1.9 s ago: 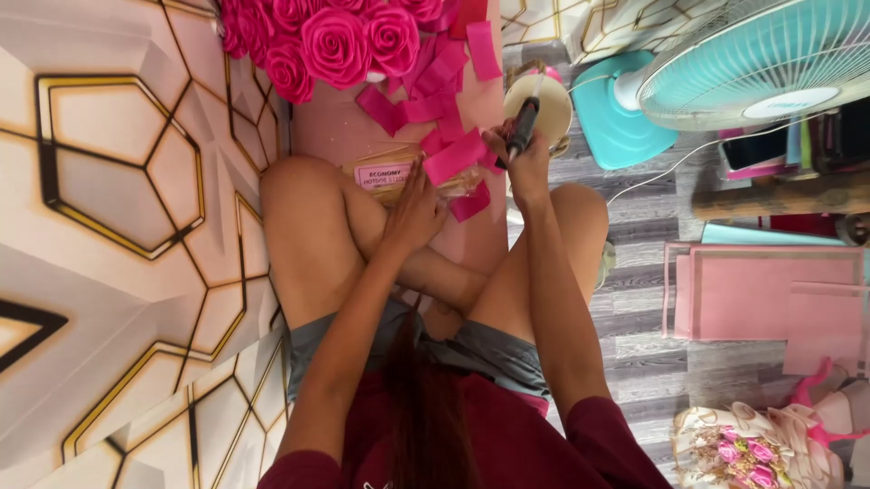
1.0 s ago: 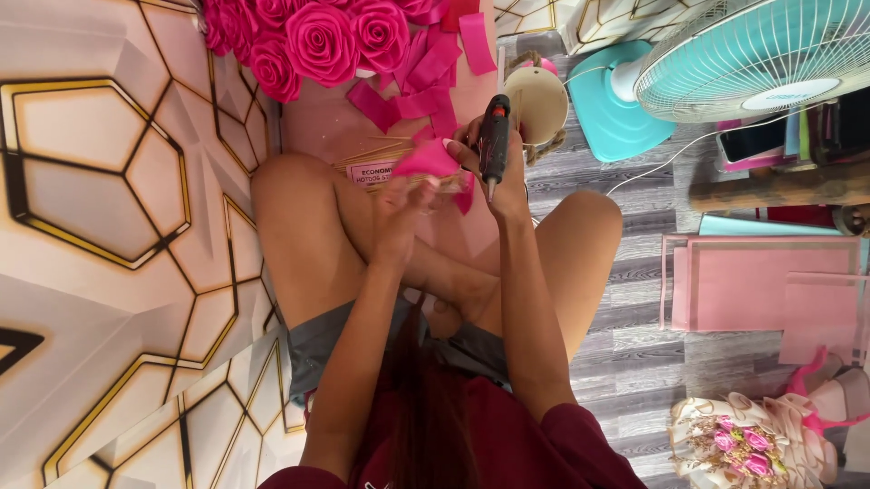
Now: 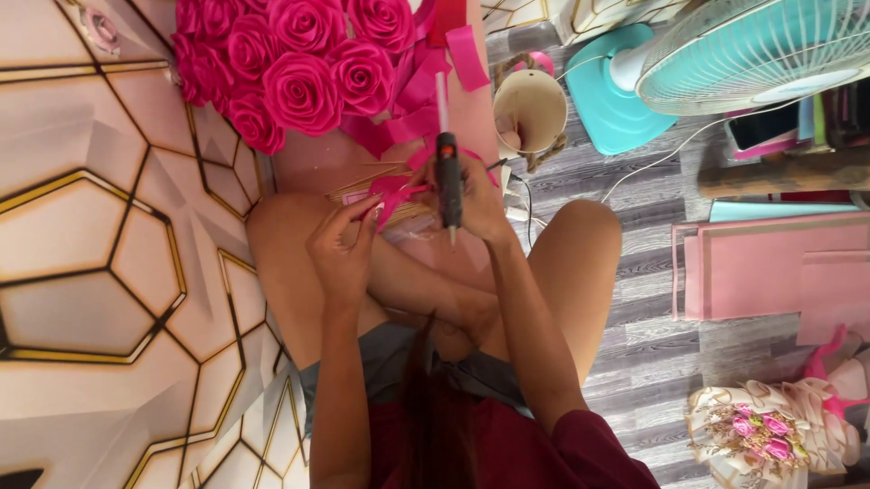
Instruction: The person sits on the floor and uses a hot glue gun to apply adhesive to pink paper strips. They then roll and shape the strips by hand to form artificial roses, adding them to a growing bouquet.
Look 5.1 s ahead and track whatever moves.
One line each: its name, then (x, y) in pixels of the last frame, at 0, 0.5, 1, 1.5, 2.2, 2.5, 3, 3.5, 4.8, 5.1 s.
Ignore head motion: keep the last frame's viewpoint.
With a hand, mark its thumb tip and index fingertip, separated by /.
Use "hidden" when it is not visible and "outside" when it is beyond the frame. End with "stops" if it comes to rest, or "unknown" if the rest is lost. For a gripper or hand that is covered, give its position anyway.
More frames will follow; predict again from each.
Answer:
black hot glue gun: (449, 181) (494, 157) (495, 164) (467, 182) (466, 181) (473, 157) (456, 154) (450, 156) (454, 157) (470, 146)
pink ribbon strip: (393, 194) (419, 167) (425, 174) (407, 206) (399, 203) (357, 202) (338, 209) (341, 211) stops
left hand: (380, 211)/(380, 200) (336, 197)/(339, 210) (154, 394)/(231, 340) (439, 224)/(435, 220) (421, 223)/(430, 230) (381, 212)/(392, 214) (375, 214)/(374, 219) (370, 214)/(368, 219) (376, 220)/(378, 223) (381, 220)/(378, 217)
right hand: (408, 204)/(425, 186) (446, 168)/(472, 164) (451, 180)/(471, 170) (435, 210)/(447, 192) (431, 210)/(434, 187) (452, 178)/(464, 144) (445, 177)/(466, 162) (446, 176)/(471, 158) (448, 174)/(474, 168) (457, 164)/(488, 154)

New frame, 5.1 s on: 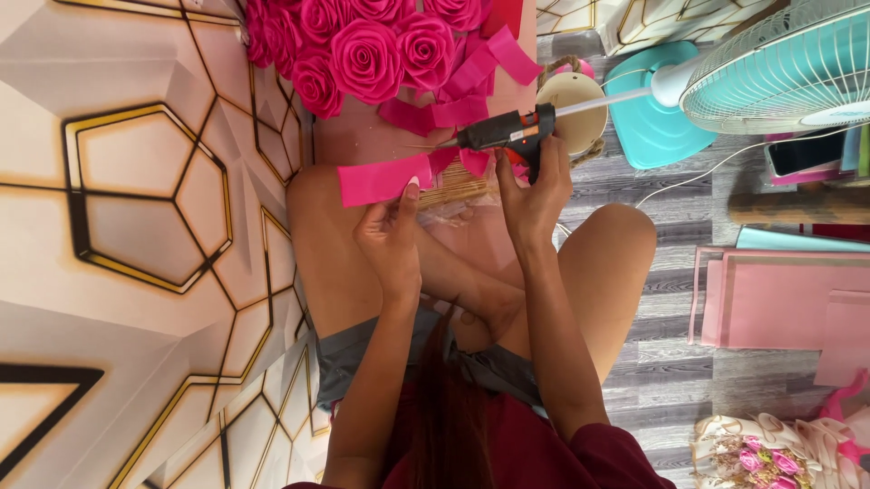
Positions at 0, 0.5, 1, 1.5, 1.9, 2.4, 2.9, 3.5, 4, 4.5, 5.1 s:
black hot glue gun: (510, 130) (485, 155) (487, 155) (481, 168) (481, 168) (481, 168) (481, 168) (481, 168) (481, 168) (481, 168) (484, 161)
pink ribbon strip: (385, 179) (397, 178) (363, 176) (418, 209) (415, 229) (410, 234) (404, 241) (434, 249) (445, 234) (440, 227) (402, 198)
left hand: (419, 189)/(416, 186) (432, 191)/(422, 183) (396, 190)/(395, 184) (463, 226)/(457, 212) (468, 238)/(448, 206) (450, 247)/(436, 220) (456, 246)/(443, 223) (492, 254)/(457, 229) (475, 246)/(462, 246) (490, 226)/(478, 229) (423, 196)/(414, 194)
right hand: (495, 147)/(527, 139) (483, 178)/(511, 158) (492, 166)/(510, 154) (460, 211)/(469, 195) (469, 217)/(478, 205) (467, 231)/(465, 219) (459, 241)/(453, 225) (504, 234)/(497, 235) (511, 225)/(514, 225) (495, 220)/(500, 222) (485, 159)/(495, 154)

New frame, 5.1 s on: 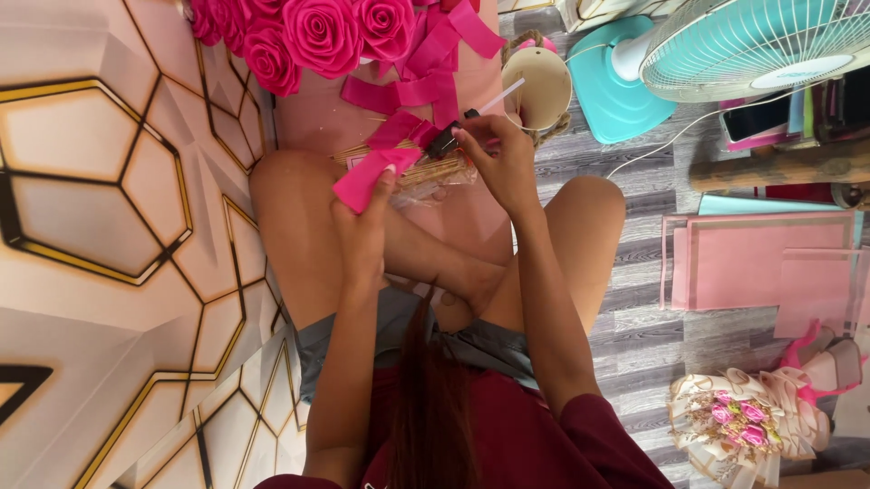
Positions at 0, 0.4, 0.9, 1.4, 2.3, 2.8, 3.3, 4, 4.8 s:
black hot glue gun: (453, 136) (457, 136) (466, 132) (445, 127) (438, 127) (432, 129) (430, 130) (456, 134) (445, 143)
pink ribbon strip: (371, 177) (342, 171) (336, 174) (347, 175) (343, 175) (343, 174) (341, 173) (331, 171) (357, 170)
left hand: (393, 173)/(384, 172) (359, 170)/(356, 168) (351, 170)/(357, 171) (363, 172)/(365, 171) (361, 171)/(366, 171) (360, 170)/(364, 170) (360, 170)/(359, 166) (343, 173)/(352, 167) (372, 165)/(369, 163)
right hand: (453, 134)/(464, 129) (456, 156)/(486, 133) (465, 152)/(492, 135) (441, 147)/(468, 123) (439, 146)/(467, 114) (438, 146)/(467, 114) (440, 146)/(469, 115) (459, 156)/(484, 137) (449, 149)/(448, 141)

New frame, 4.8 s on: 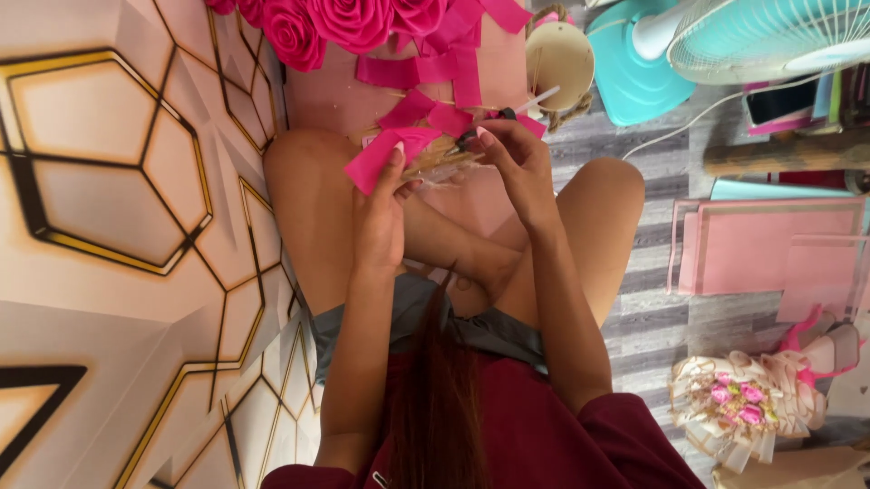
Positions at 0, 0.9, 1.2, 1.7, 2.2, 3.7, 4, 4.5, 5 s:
black hot glue gun: (487, 130) (570, 94) stops
pink ribbon strip: (385, 155) (425, 74) (423, 53) (391, 58) (437, 86) (475, 135) (470, 145) (466, 148) (464, 149)
left hand: (401, 151)/(396, 148) (439, 82)/(446, 67) (443, 63)/(454, 49) (418, 57)/(416, 57) (469, 83)/(457, 74) (470, 101)/(476, 106) (464, 106)/(475, 107) (457, 107)/(468, 116) (443, 111)/(456, 109)
right hand: (478, 134)/(476, 126) (601, 284)/(599, 300) (521, 297)/(541, 283) (519, 245)/(529, 254) (521, 71)/(513, 53) (500, 78)/(479, 69) (477, 93)/(468, 80) (483, 85)/(462, 94) (508, 45)/(457, 93)

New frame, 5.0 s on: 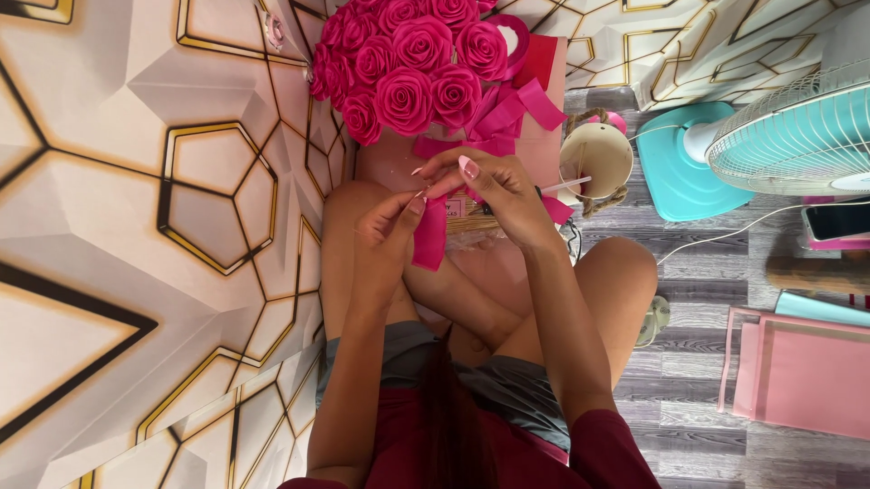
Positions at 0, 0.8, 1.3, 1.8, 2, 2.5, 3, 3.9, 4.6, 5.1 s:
pink ribbon strip: (431, 231) (434, 218) (432, 224) (428, 225) (427, 224) (424, 228) (423, 233) (439, 235) (446, 231) (431, 213)
left hand: (420, 201)/(435, 199) (425, 199)/(443, 197) (427, 199)/(443, 199) (422, 200)/(431, 193) (426, 200)/(435, 195) (426, 203)/(432, 197) (420, 204)/(428, 198) (428, 210)/(440, 199) (450, 219)/(454, 204) (429, 200)/(430, 187)
right hand: (460, 163)/(427, 190) (459, 166)/(445, 173) (451, 175)/(434, 186) (441, 178)/(433, 182) (439, 184)/(434, 182) (433, 191)/(428, 187) (455, 174)/(422, 194) (481, 181)/(435, 195) (488, 177)/(447, 191) (441, 179)/(431, 171)

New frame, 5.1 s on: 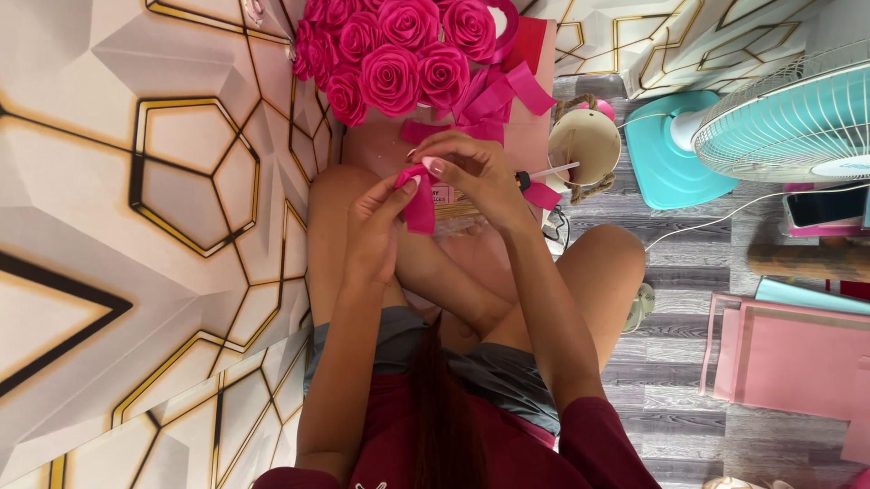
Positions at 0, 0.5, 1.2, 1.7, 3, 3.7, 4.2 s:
black hot glue gun: (521, 181) (521, 181) (521, 181) (521, 181) (521, 181) (496, 187) (498, 184)
pink ribbon strip: (419, 198) (429, 207) (423, 200) (417, 197) (413, 179) (419, 180) (413, 192)
left hand: (416, 184)/(418, 171) (427, 184)/(428, 184) (411, 177)/(418, 182) (403, 175)/(410, 180) (407, 183)/(406, 179) (410, 189)/(406, 182) (399, 188)/(397, 185)
right hand: (428, 162)/(418, 154) (424, 169)/(424, 167) (423, 164)/(417, 166) (417, 165)/(414, 164) (452, 198)/(455, 190) (497, 213)/(524, 198) (496, 205)/(522, 185)

